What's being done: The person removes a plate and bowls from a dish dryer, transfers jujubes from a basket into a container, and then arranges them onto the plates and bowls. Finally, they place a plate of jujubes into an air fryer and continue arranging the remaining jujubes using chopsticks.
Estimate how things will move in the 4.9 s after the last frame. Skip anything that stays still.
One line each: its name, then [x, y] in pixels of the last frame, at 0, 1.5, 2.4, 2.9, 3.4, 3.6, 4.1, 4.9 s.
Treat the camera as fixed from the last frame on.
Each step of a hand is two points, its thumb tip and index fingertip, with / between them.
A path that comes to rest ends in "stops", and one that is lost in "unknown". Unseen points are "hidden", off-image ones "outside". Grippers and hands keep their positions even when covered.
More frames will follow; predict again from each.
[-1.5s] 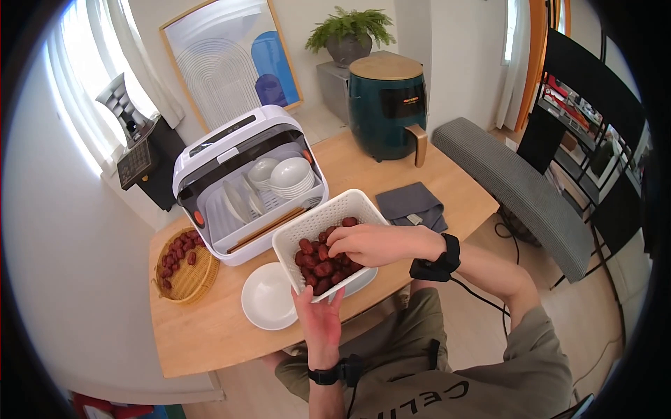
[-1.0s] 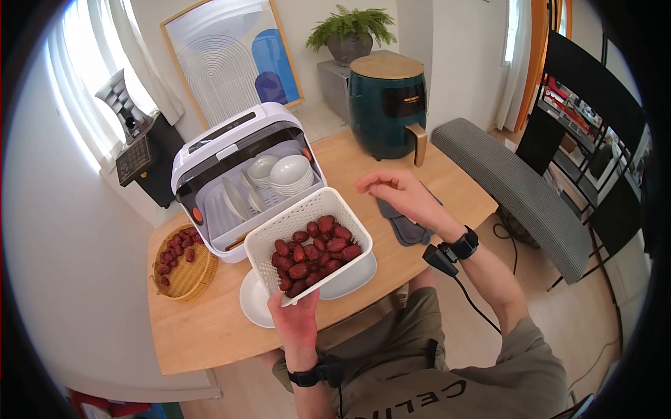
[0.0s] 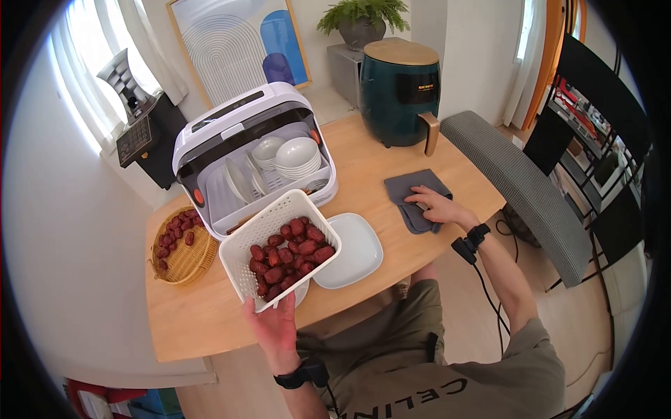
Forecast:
white perforated plastic basket: [280, 249] [289, 252] [281, 252] [282, 253] [288, 252] [290, 253] [292, 252] [296, 251]
folded gray cloth: [418, 200] [434, 190] stops
left hand: [246, 298]/[257, 277] [257, 300]/[263, 277] [245, 298]/[255, 278] [248, 298]/[257, 279] [252, 297]/[260, 276] [253, 296]/[261, 276] [256, 295]/[263, 275] [259, 294]/[267, 273]
right hand: [428, 214]/[407, 201] [424, 189]/[414, 174] [411, 182]/[402, 175] [403, 196]/[396, 193] [403, 206]/[396, 202] stops

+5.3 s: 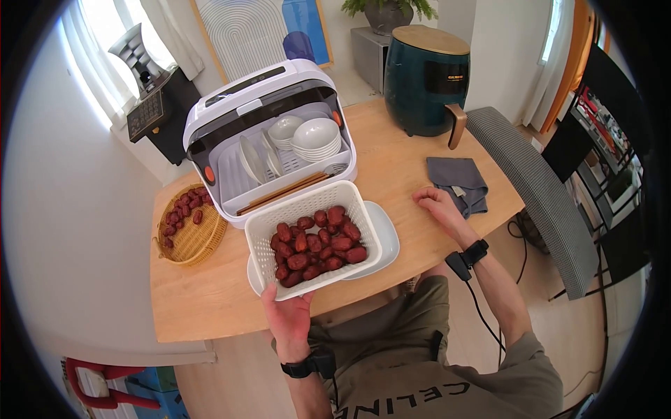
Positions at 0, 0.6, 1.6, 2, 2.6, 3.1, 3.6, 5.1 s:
white perforated plastic basket: [312, 239] [312, 239] [307, 240] [282, 239] [298, 238] [293, 239] [221, 266] [223, 267]
folded gray cloth: [458, 183] [458, 183] [458, 183] [458, 183] [454, 183] [426, 187] [398, 183] [399, 178]
pile of red jujubes: [316, 245] [316, 244] [312, 246] [293, 246] [309, 246] [303, 247] [232, 270] [224, 271]
left hand: [270, 284]/[278, 259] [268, 285]/[278, 259] [265, 287]/[276, 261] [248, 291]/[258, 268] [260, 291]/[270, 266] [257, 290]/[266, 268] [205, 321]/[212, 299] [216, 306]/[189, 292]
right hand: [420, 202]/[414, 199] [421, 202]/[414, 199] [421, 202]/[414, 200] [420, 203]/[414, 199] [454, 193]/[457, 174] [424, 203]/[423, 182] [391, 197]/[387, 173] [268, 264]/[255, 246]

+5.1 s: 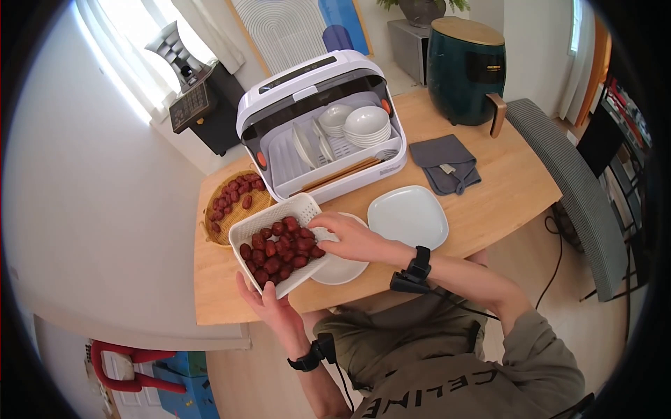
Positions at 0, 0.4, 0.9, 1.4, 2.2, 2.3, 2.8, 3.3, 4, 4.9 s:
white perforated plastic basket: [278, 245] [288, 243] [283, 236] [277, 235] [277, 232] [277, 232] [276, 232] [286, 229] [278, 231] [264, 234]
pile of red jujubes: [279, 249] [283, 245] [281, 237] [287, 237] [305, 241] [307, 240] [312, 240] [320, 241] [320, 244] [321, 248]
left hand: [269, 283]/[240, 271] [269, 277]/[236, 265] [263, 266]/[227, 249] [273, 263]/[228, 245] [286, 261]/[234, 245] [285, 260]/[236, 244] [286, 262]/[235, 246] [300, 257]/[246, 240] [294, 263]/[237, 240] [285, 265]/[228, 247]
right hand: [324, 243]/[311, 226] [328, 222]/[321, 205] [327, 213]/[316, 196] [326, 210]/[318, 206] [336, 251]/[335, 216] [336, 245]/[335, 215] [329, 236]/[335, 211] [327, 256]/[332, 211] [330, 262]/[330, 219] [333, 264]/[328, 224]

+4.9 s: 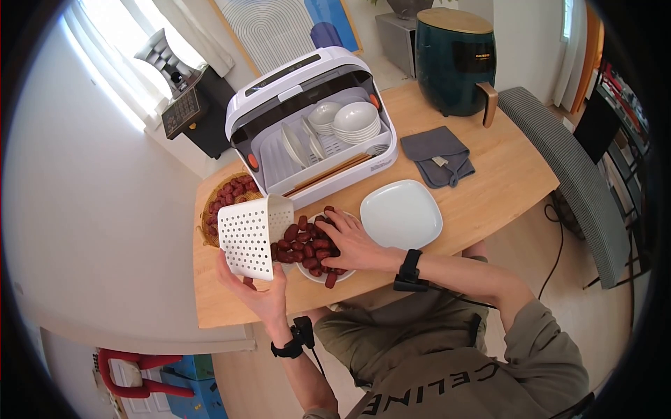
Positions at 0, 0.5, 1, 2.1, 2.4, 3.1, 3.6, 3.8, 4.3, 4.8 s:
white perforated plastic basket: [255, 236] [254, 238] [248, 239] [245, 252] [245, 256] [244, 261] [241, 253] [249, 248] [275, 234] [258, 233]
pile of red jujubes: [312, 247] [313, 249] [313, 248] [317, 247] [318, 248] [319, 248] [326, 246] stops
left hand: [277, 265]/[220, 250] [274, 267]/[219, 254] [268, 265]/[210, 261] [254, 278]/[210, 279] [253, 285]/[213, 286] [249, 291]/[212, 295] [243, 290]/[206, 290] [251, 286]/[211, 286] [297, 267]/[231, 260] [284, 268]/[217, 263]
right hand: [327, 263]/[320, 222] [327, 262]/[321, 222] [326, 254]/[323, 216] [330, 261]/[321, 224] [330, 261]/[320, 225] [331, 261]/[322, 225] [330, 242]/[327, 215] [337, 233]/[331, 212] [350, 226]/[340, 203] [349, 230]/[336, 207]

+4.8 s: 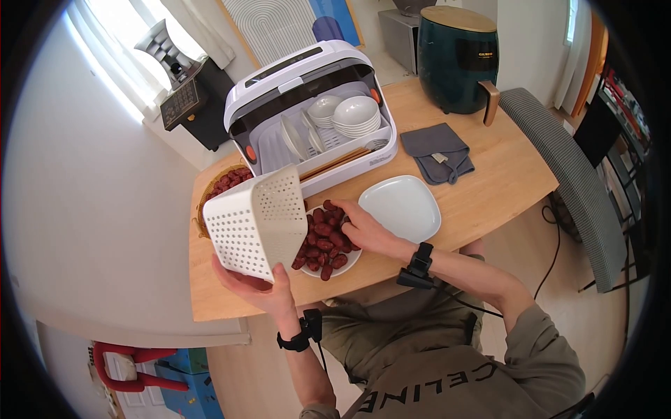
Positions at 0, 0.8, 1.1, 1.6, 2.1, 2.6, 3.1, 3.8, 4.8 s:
white perforated plastic basket: [255, 224] [219, 277] [223, 273] stops
left hand: [280, 260]/[213, 255] [203, 318]/[207, 304] [204, 316]/[212, 302] [218, 326]/[216, 315] [301, 278]/[288, 267] [297, 270]/[288, 263] [297, 269]/[291, 264] [301, 270]/[291, 262] [318, 277]/[294, 262]
right hand: [347, 224]/[335, 201] [313, 216]/[302, 204] [299, 222]/[290, 219] [314, 215]/[305, 205] [341, 222]/[342, 206] [355, 214]/[349, 206] [353, 214]/[342, 205] [348, 219]/[340, 206] [348, 225]/[337, 208]

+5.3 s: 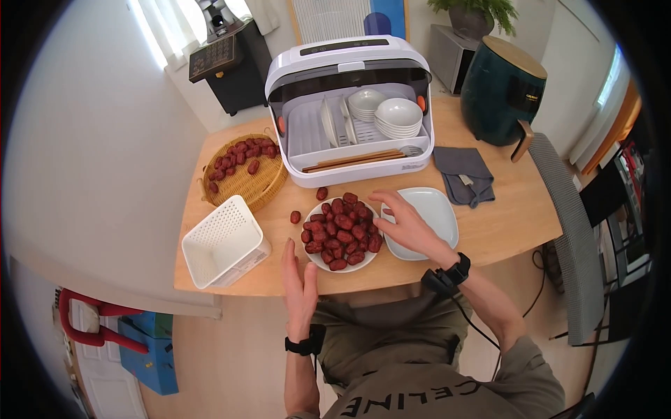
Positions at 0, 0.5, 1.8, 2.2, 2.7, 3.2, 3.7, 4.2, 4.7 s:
single red jujube: [296, 217] [296, 217] hidden [301, 215] [325, 211] [324, 214] hidden hidden hidden
left hand: [314, 264]/[292, 243] [323, 242]/[304, 224] [309, 218]/[300, 201] [297, 217]/[301, 207] [320, 218]/[322, 201] [318, 213]/[319, 201] [321, 210]/[317, 206] [323, 194]/[326, 185] [330, 191]/[323, 196]
right hand: [378, 222]/[373, 198] [377, 215]/[374, 200] [357, 208]/[359, 192] [390, 213]/[387, 192] [399, 219]/[395, 202] stops

